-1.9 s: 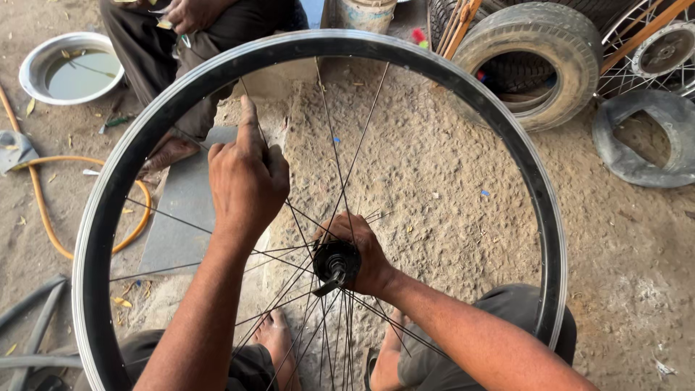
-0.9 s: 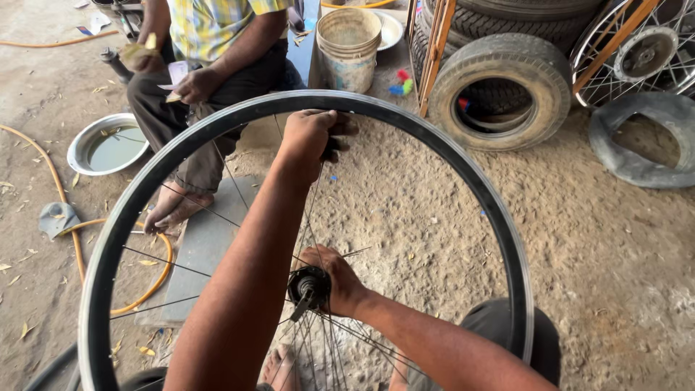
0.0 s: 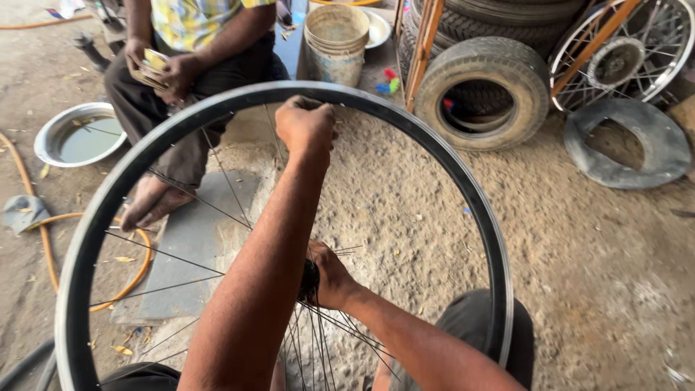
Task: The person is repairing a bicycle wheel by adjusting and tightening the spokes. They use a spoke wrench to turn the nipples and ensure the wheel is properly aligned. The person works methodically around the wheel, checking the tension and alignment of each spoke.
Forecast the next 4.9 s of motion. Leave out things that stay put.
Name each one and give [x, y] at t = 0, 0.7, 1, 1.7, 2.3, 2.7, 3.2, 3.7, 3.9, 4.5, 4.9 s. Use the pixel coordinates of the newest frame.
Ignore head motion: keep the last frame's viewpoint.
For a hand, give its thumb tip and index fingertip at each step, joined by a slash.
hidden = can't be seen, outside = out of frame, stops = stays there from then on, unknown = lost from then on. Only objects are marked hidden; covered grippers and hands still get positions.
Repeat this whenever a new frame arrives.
left hand: [328, 102]/[326, 108] [322, 95]/[324, 106] [268, 101]/[264, 115] [269, 98]/[277, 105] [214, 128]/[222, 128] [216, 132]/[228, 137] [220, 135]/[230, 141] [221, 144]/[229, 150] [224, 154]/[221, 149] [153, 170]/[173, 157] [174, 161]/[186, 156]

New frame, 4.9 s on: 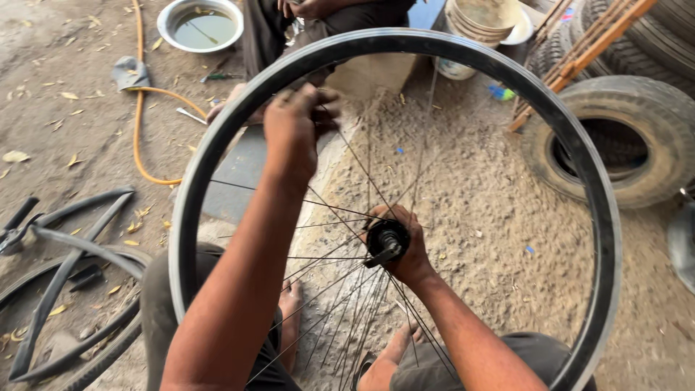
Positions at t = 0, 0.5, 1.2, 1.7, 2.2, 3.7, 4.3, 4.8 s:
black-rimmed spoked bicycle wheel: [388, 239] [402, 231] [430, 217] [428, 207] [406, 221] [412, 213] [405, 215] [401, 217]
left hand: [310, 87]/[320, 87] [344, 192]/[346, 185] [202, 312]/[201, 305] [217, 343]/[209, 341] [300, 329]/[297, 321] [332, 314]/[335, 309] [331, 318]/[331, 317] [327, 325]/[329, 315]
right hand: [363, 237]/[376, 227] [388, 226]/[392, 216] [457, 205]/[419, 195] [442, 205]/[428, 183] [396, 213]/[400, 200] [389, 212]/[415, 193] [376, 211]/[392, 205] [418, 233]/[417, 202]

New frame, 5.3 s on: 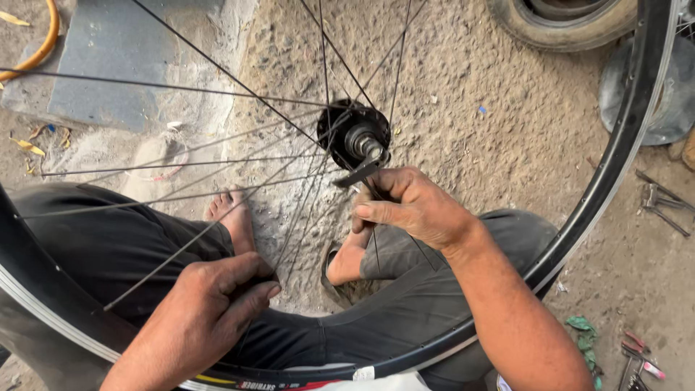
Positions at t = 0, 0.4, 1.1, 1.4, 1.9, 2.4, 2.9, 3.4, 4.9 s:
black-rimmed spoked bicycle wheel: [354, 135] [363, 137] [360, 129] [347, 129] [346, 169] [351, 163] [350, 167] stops
left hand: [273, 295]/[271, 283] [273, 298]/[272, 288] [277, 297]/[277, 280] [273, 299]/[271, 283] [280, 295]/[275, 284] [282, 291]/[271, 279] [298, 301]/[284, 289] [306, 307]/[290, 295] [308, 304]/[296, 295]
right hand: [359, 209]/[360, 215] [377, 212]/[377, 222] [440, 177]/[469, 187] [412, 160]/[433, 135] [364, 236]/[372, 229] [269, 334]/[272, 330] [284, 340]/[282, 330] [300, 346]/[298, 334] [299, 343]/[297, 328]

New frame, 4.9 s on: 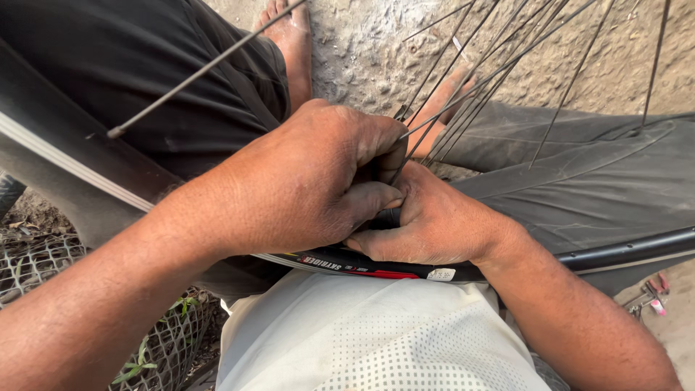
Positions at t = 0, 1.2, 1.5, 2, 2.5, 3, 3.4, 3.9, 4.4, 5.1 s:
black-rimmed spoked bicycle wheel: [532, 11] [520, 14] outside outside outside outside outside outside outside outside
left hand: [393, 202]/[379, 186] [388, 172]/[378, 169] [386, 172]/[367, 164] [396, 164]/[372, 156] [388, 161]/[382, 166] [376, 168]/[367, 169] [374, 174]/[362, 174] [384, 176]/[352, 176] [379, 176]/[364, 175] [379, 181]/[353, 173]
right hand: [358, 245]/[356, 227] [362, 240]/[342, 223] [342, 274]/[342, 241] [397, 206]/[401, 179] [289, 83]/[245, 11] outside [312, 139]/[288, 67] [437, 164]/[445, 127] [379, 118]/[402, 16] outside

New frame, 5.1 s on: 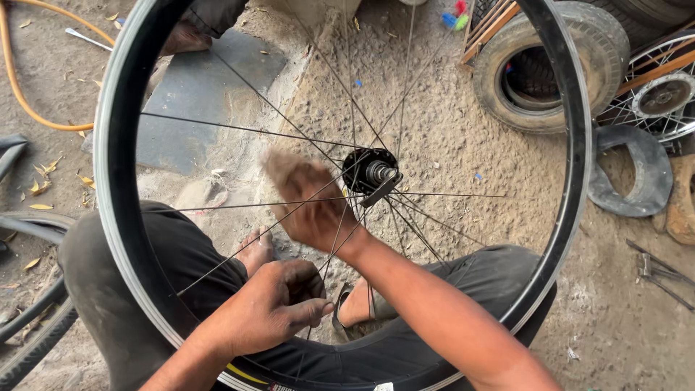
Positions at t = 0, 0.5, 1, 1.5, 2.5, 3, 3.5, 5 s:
black-rimmed spoked bicycle wheel: [370, 172] [365, 172] [383, 163] [382, 157] [384, 146] [377, 153] [368, 158] [370, 157]
left hand: [332, 307]/[317, 306] [328, 299]/[322, 300] [328, 291]/[317, 302] [326, 270]/[313, 282] [312, 266]/[312, 269] [314, 270]/[308, 273] [314, 263]/[304, 270] [315, 260]/[304, 268]
right hand: [274, 198]/[270, 162] [327, 306]/[324, 282] [538, 256]/[550, 248] [533, 277]/[536, 271] [416, 200]/[416, 194] [380, 219]/[396, 180] [375, 203]/[379, 205] [395, 189]/[402, 176]

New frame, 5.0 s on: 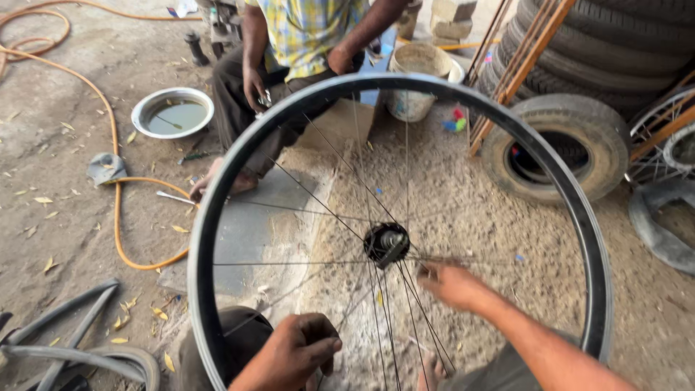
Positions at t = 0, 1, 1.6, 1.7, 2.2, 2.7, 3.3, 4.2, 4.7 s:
black-rimmed spoked bicycle wheel: [387, 243] [392, 243] [390, 247] [389, 246] [391, 227] [388, 233] [386, 236] [384, 240] [392, 241]
right hand: [420, 269]/[425, 256] [416, 317]/[420, 276] [406, 324]/[425, 316] [387, 331]/[405, 319] [368, 337]/[359, 287] [359, 341]/[355, 315] [336, 311]/[337, 301] [334, 306]/[329, 283] [399, 337]/[392, 297]

